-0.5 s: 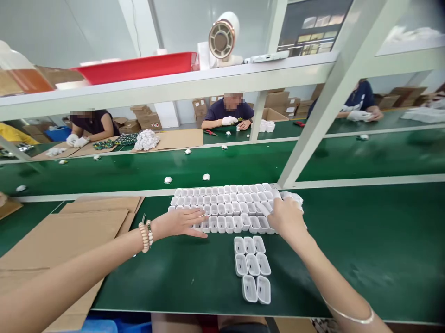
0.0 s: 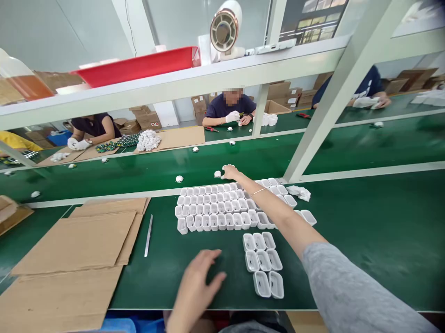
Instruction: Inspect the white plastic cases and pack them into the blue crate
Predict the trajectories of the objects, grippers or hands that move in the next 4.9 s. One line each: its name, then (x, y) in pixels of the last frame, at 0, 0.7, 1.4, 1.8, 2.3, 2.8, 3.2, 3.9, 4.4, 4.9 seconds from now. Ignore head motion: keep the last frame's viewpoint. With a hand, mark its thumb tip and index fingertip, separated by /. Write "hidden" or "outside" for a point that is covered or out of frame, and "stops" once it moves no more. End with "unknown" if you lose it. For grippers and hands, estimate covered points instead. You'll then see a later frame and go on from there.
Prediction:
white plastic case: (252, 261) (246, 259) (207, 243) (206, 242) (205, 239) (205, 239) (202, 238) (212, 236) (250, 159) (259, 161)
white insert with circuit board: (218, 174) (229, 171) (223, 235) (222, 239) (221, 238) (220, 238) (214, 236) (218, 241) (255, 158) hidden
left hand: (217, 272)/(220, 252) (249, 271)/(252, 272) (209, 256)/(204, 236) (210, 258)/(207, 237) (211, 256)/(209, 235) (212, 257)/(211, 235) (210, 255)/(206, 236) (220, 253)/(210, 234) (243, 288)/(243, 275) (242, 270)/(246, 250)
right hand: (220, 175)/(222, 171) (228, 173)/(229, 170) (233, 248)/(218, 224) (232, 252)/(216, 225) (232, 250)/(215, 223) (230, 251)/(217, 222) (229, 256)/(218, 229) (223, 258)/(212, 239) (254, 165)/(254, 159) (253, 171)/(255, 166)

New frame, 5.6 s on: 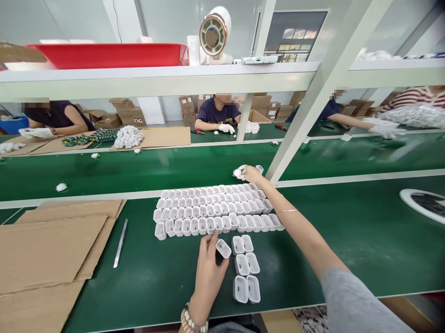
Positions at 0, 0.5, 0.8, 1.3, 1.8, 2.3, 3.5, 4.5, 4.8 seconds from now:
white plastic case: (223, 249) (188, 260) (192, 262) (194, 260) (194, 257) (190, 257) (196, 258) (199, 273) (202, 275)
white insert with circuit board: (238, 173) (211, 241) (207, 258) (203, 255) (199, 252) (192, 253) (198, 257) (199, 271) (202, 272)
left hand: (222, 251)/(220, 231) (190, 250)/(189, 234) (191, 256)/(189, 233) (189, 258)/(187, 232) (189, 258)/(186, 231) (189, 255)/(183, 232) (199, 255)/(192, 235) (211, 267)/(213, 259) (217, 267)/(216, 264)
right hand: (233, 173)/(236, 172) (220, 251)/(207, 229) (216, 265)/(201, 247) (214, 264)/(202, 240) (212, 258)/(204, 247) (210, 269)/(193, 253) (208, 281)/(211, 272) (214, 289)/(209, 270) (214, 286)/(206, 265)

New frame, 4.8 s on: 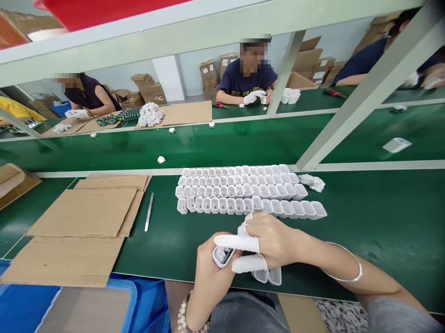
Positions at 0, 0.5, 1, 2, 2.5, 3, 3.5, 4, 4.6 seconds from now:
white plastic case: (222, 254) (223, 254) (231, 259) (231, 261) (229, 264) (233, 267) (234, 267) (214, 235) (279, 146)
white insert with circuit board: (223, 253) (223, 253) (228, 257) (230, 261) (228, 261) (230, 263) (230, 265) (228, 225) hidden
left hand: (238, 249)/(238, 246) (235, 251)/(238, 245) (243, 253)/(242, 255) (243, 263)/(239, 266) (247, 268)/(244, 271) (247, 273)/(246, 278) (248, 276)/(247, 273) (215, 254)/(208, 227) (174, 232)/(172, 225)
right hand: (235, 270)/(227, 246) (237, 279)/(233, 252) (235, 249)/(226, 241) (232, 253)/(215, 245) (233, 251)/(216, 244) (229, 257)/(215, 246) (233, 249)/(215, 246) (228, 241)/(221, 229) (251, 147)/(253, 143)

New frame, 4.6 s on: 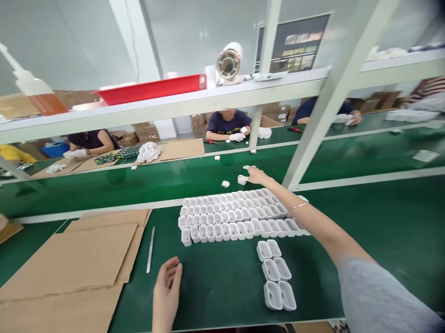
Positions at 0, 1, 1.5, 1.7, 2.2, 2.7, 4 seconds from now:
white plastic case: (273, 295) (273, 295) (273, 295) (273, 295) (273, 295) (273, 295) (221, 272)
white insert with circuit board: (225, 184) (225, 184) (225, 184) (225, 184) (225, 184) hidden (238, 249)
left hand: (182, 265)/(178, 260) (190, 240)/(182, 233) (170, 225)/(171, 222) (164, 209)/(173, 206) (172, 207)/(181, 202) (169, 208)/(173, 202) (217, 283)/(216, 257)
right hand: (243, 175)/(244, 172) (284, 230)/(295, 206) unknown

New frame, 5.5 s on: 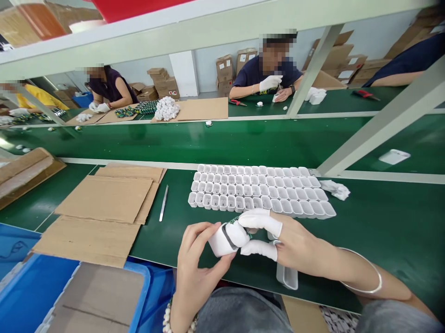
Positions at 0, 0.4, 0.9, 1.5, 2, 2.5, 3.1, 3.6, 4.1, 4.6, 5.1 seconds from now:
white plastic case: (222, 241) (221, 239) (223, 238) (224, 242) (229, 242) (225, 240) (225, 240) (222, 242) (226, 245) (230, 247) (234, 250)
white insert with circuit board: (236, 234) (231, 232) (231, 234) (230, 242) (237, 241) (236, 239) (240, 242) (232, 243) (235, 246) (237, 249) (246, 252)
left hand: (225, 248)/(222, 227) (224, 243)/(219, 224) (227, 243)/(223, 225) (225, 247)/(218, 231) (231, 250)/(228, 231) (222, 242)/(224, 237) (224, 243)/(229, 241) (224, 241)/(220, 234) unknown
right hand: (247, 249)/(233, 218) (248, 256)/(230, 229) (249, 269)/(229, 237) (254, 258)/(234, 238) (251, 254)/(242, 254) (245, 249)/(239, 244) (246, 241)/(241, 240) (340, 174)/(337, 172) (356, 195)/(350, 192) (277, 253)/(265, 239) (263, 278)/(249, 262)

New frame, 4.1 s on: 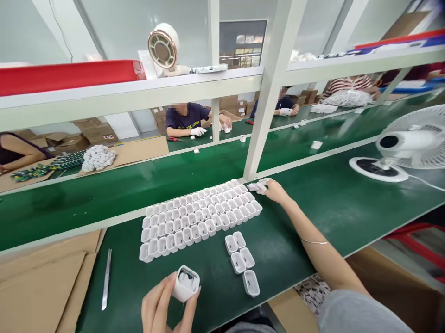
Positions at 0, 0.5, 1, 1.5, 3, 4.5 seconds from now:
white plastic case: (179, 294) (182, 295) (187, 295) (186, 293) (200, 297) (201, 299)
white insert with circuit board: (180, 292) (182, 294) (191, 292) (190, 289) (200, 295) (201, 298)
right hand: (264, 191)/(261, 191) (218, 274)/(207, 265) (213, 309)/(198, 300) (227, 327)/(197, 303) (218, 321)/(200, 302) outside/(195, 309)

